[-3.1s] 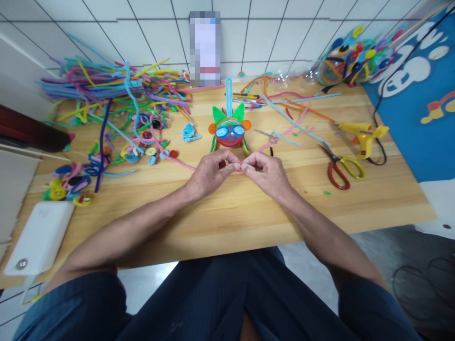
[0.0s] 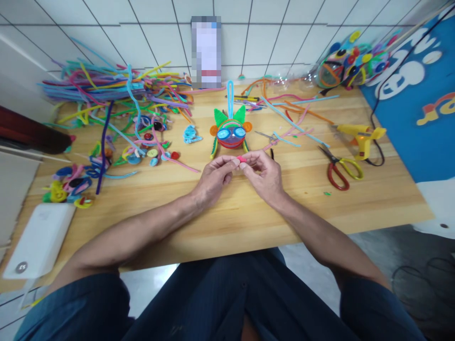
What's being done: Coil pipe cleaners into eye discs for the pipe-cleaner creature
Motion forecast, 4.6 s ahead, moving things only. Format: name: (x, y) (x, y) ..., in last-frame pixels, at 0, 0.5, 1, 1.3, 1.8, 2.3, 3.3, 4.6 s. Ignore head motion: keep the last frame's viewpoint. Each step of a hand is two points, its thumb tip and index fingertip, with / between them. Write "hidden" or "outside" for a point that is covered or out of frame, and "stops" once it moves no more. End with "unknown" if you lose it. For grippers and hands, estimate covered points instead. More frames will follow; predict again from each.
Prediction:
left hand: (243, 161)/(239, 163) (242, 162)/(238, 165) (241, 166)/(238, 168) (241, 166)/(237, 170) (240, 164)/(237, 168) (239, 166)/(237, 170) stops

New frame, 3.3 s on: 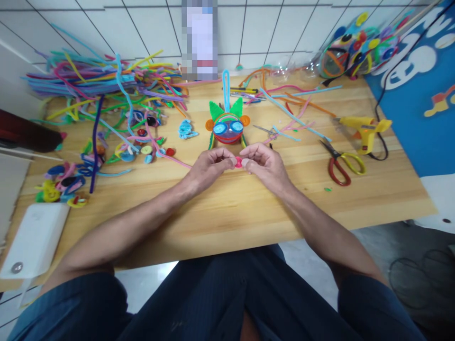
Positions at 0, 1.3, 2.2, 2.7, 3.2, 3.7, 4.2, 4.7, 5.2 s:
pink pipe-cleaner coil: (239, 163) (239, 165) (238, 163) (239, 164) (236, 163) (253, 184) (247, 184) stops
left hand: (240, 162)/(234, 166) (239, 165)/(235, 169) (238, 164)/(234, 168) (241, 164)/(235, 169) (233, 163)/(229, 167) (253, 183)/(252, 189) (247, 183)/(244, 187) (243, 183)/(241, 187) (243, 181)/(240, 186)
right hand: (239, 162)/(241, 156) (240, 164)/(239, 162) (239, 165)/(240, 167) (238, 166)/(241, 175) (241, 162)/(243, 171) (260, 185)/(262, 197) (251, 185)/(253, 195) (250, 184)/(251, 191) (359, 141)/(373, 140)

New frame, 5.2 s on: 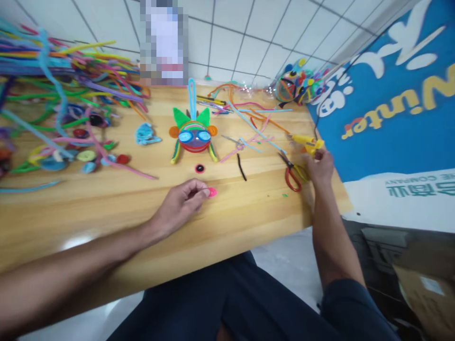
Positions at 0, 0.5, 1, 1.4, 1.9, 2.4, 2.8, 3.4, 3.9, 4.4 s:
yellow hot glue gun: (311, 145) (308, 130) (244, 155) (239, 162) (239, 162) (241, 160) (240, 162) (241, 163) (297, 131) (316, 147)
right hand: (304, 154)/(312, 154) (285, 145)/(300, 144) (241, 165)/(248, 163) (242, 169)/(245, 168) (242, 170)/(245, 168) (243, 170)/(247, 169) (241, 170)/(246, 170) (243, 171)/(246, 170) (280, 144)/(289, 141) (311, 153)/(316, 151)

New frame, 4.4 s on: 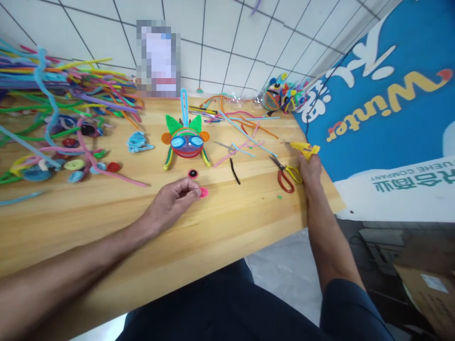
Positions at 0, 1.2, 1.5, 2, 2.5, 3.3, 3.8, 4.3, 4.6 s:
right hand: (301, 156)/(306, 153) (205, 188)/(208, 196) stops

